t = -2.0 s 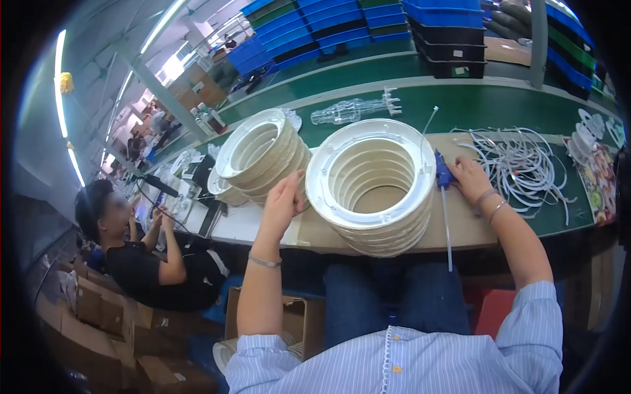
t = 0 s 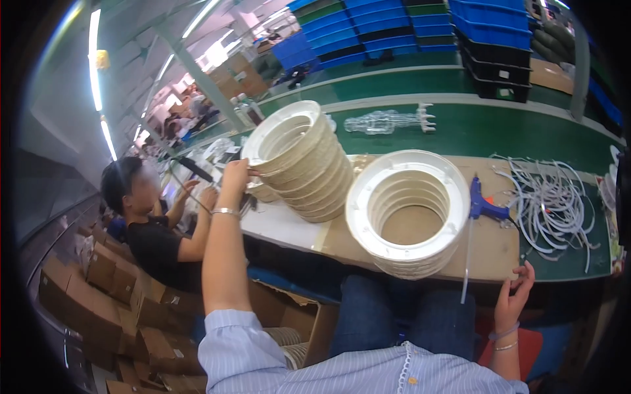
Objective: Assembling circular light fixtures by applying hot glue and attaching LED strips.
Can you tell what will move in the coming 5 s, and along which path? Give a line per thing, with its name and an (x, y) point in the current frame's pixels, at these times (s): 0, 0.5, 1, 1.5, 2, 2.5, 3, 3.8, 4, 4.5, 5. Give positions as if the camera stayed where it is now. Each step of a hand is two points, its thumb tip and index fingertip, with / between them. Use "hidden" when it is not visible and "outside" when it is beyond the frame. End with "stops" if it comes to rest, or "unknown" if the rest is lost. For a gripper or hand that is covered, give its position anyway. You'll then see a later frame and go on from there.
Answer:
curved two-piece LED strip with wire: hidden hidden hidden (562, 164) (554, 182) (590, 145) (603, 96) (596, 113) (597, 124) (509, 95) (437, 160)
left hand: (245, 167)/(247, 170) (309, 229)/(314, 225) (343, 231)/(340, 222) (349, 231)/(346, 222) (346, 229)/(348, 224) (347, 228)/(350, 225) (347, 229)/(350, 227) (349, 230)/(349, 232) (351, 229)/(351, 231) (319, 214)/(327, 213) (356, 131)/(379, 138)
right hand: (507, 280)/(524, 260) (566, 230)/(570, 221) (556, 190)/(554, 187) (565, 185)/(560, 179) (549, 191)/(550, 193) (595, 151)/(594, 149) (605, 108)/(603, 107) (599, 117)/(595, 118) unknown

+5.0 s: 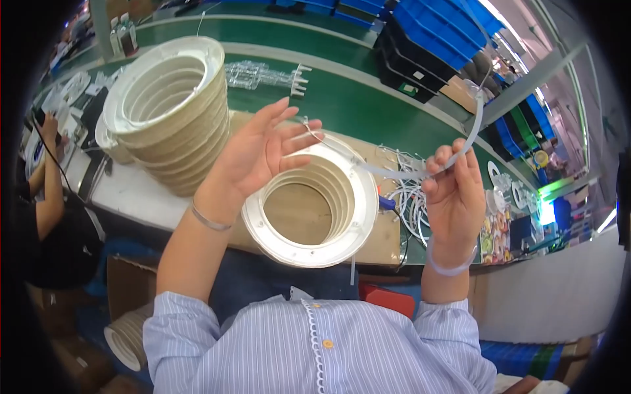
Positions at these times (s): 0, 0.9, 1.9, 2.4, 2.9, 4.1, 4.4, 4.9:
curved two-piece LED strip with wire: (380, 170) (281, 234) (139, 247) (60, 247) (310, 258) (316, 269) (321, 255) (309, 250)
left hand: (285, 100)/(300, 112) (225, 214)/(197, 170) (120, 205)/(117, 186) (81, 243)/(78, 212) (158, 208)/(155, 188) (238, 229)/(224, 180) (247, 223)/(227, 173) (239, 220)/(214, 170)
right hand: (465, 157)/(455, 141) (391, 218)/(382, 212) (281, 79)/(266, 51) (130, 152)/(113, 123) (390, 226)/(399, 200) (405, 202)/(408, 186) (414, 197)/(414, 183) (409, 191)/(410, 176)

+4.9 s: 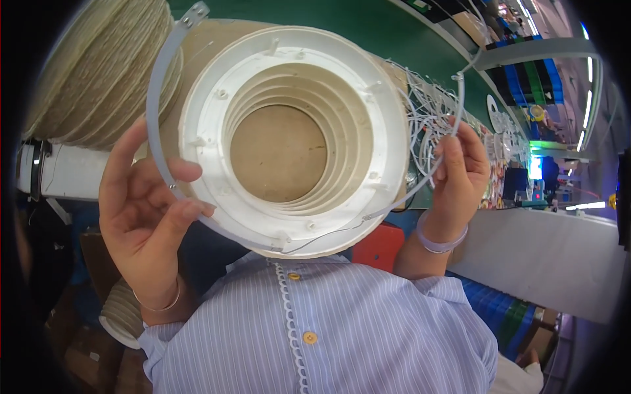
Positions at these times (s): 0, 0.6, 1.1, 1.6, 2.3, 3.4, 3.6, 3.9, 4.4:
curved two-piece LED strip with wire: (320, 236) (318, 232) (290, 221) (288, 222) (290, 211) (280, 219) (281, 218) (283, 215) (281, 212)
left hand: (197, 203)/(143, 120) (192, 189)/(146, 114) (173, 142)/(140, 66) (187, 124)/(154, 32) (197, 115)/(182, 53) (227, 106)/(232, 70) (236, 98)/(244, 68) (230, 95)/(242, 71) (237, 82)/(246, 58)
right hand: (452, 139)/(453, 118) (452, 139)/(453, 120) (417, 137)/(418, 115) (408, 146)/(410, 124) (398, 161)/(416, 129) (396, 141)/(394, 122) (395, 141)/(393, 122) (397, 129)/(396, 104) (333, 64)/(322, 43)

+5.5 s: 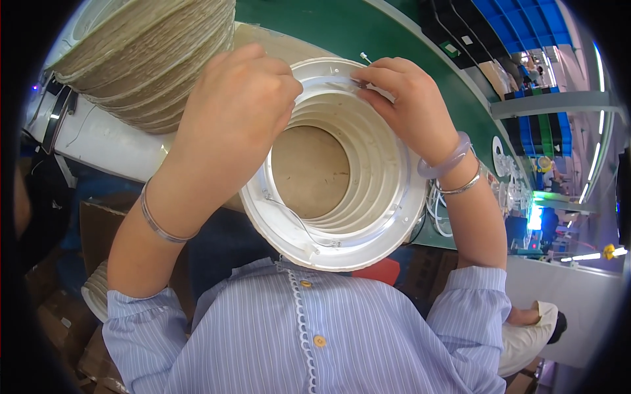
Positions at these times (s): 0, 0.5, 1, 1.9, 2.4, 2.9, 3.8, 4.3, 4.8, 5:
blue hot glue gun: hidden hidden hidden hidden hidden hidden (460, 123) (434, 110) stops
left hand: (285, 102)/(290, 89) (278, 103)/(282, 94) (276, 113)/(276, 105) (246, 179)/(262, 146) (248, 180)/(264, 118) (245, 187)/(242, 136) (275, 235)/(260, 153) (280, 251)/(263, 163) unknown
right hand: (369, 92)/(362, 78) (371, 93)/(364, 80) (365, 94)/(361, 84) (379, 105)/(362, 87) (399, 109)/(384, 85) (403, 179)/(406, 153) (467, 152)/(448, 143) (441, 133)/(428, 137) (438, 133)/(426, 137) (437, 136)/(428, 141)

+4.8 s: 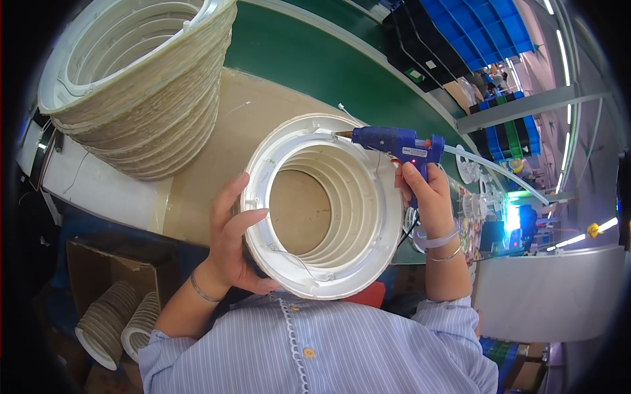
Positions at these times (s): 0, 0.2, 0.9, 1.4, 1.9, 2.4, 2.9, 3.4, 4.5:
blue hot glue gun: (400, 146) (400, 148) (406, 153) (359, 150) (361, 150) (365, 156) (392, 180) (363, 227) (380, 221)
right hand: (407, 165)/(397, 170) (407, 168)/(399, 172) (410, 172)/(403, 170) (372, 174)/(360, 167) (372, 174)/(364, 169) (374, 182)/(366, 169) (402, 209)/(388, 183) (377, 255)/(367, 221) (390, 260)/(385, 218)

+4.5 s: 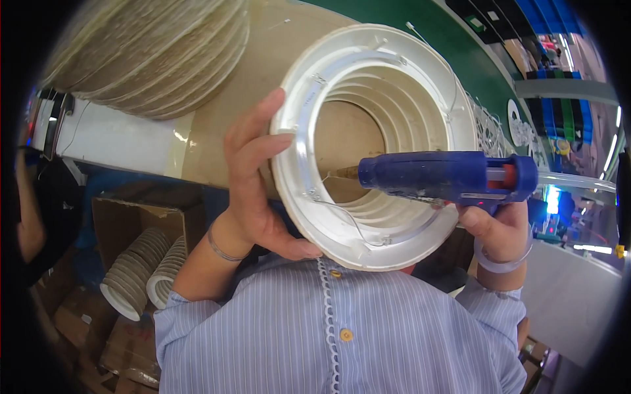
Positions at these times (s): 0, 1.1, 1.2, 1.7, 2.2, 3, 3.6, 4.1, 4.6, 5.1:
blue hot glue gun: (452, 178) (464, 245) (464, 245) (465, 246) (465, 248) (471, 244) (475, 242) (505, 215) (500, 202) (501, 204)
left hand: (323, 247)/(288, 134) (378, 300)/(360, 265) (382, 301)/(376, 269) (380, 274)/(380, 260) (383, 278)/(382, 260) (391, 280)/(377, 264) (383, 286)/(377, 268) (373, 282)/(376, 265) (387, 279)/(373, 263) (384, 282)/(364, 264)
right hand: (457, 231)/(457, 177) (473, 272)/(466, 241) (473, 271)/(466, 240) (478, 270)/(472, 238) (478, 273)/(476, 233) (485, 267)/(476, 233) (479, 279)/(475, 234) (521, 234)/(521, 198) (515, 223)/(511, 193) (512, 227)/(510, 196)

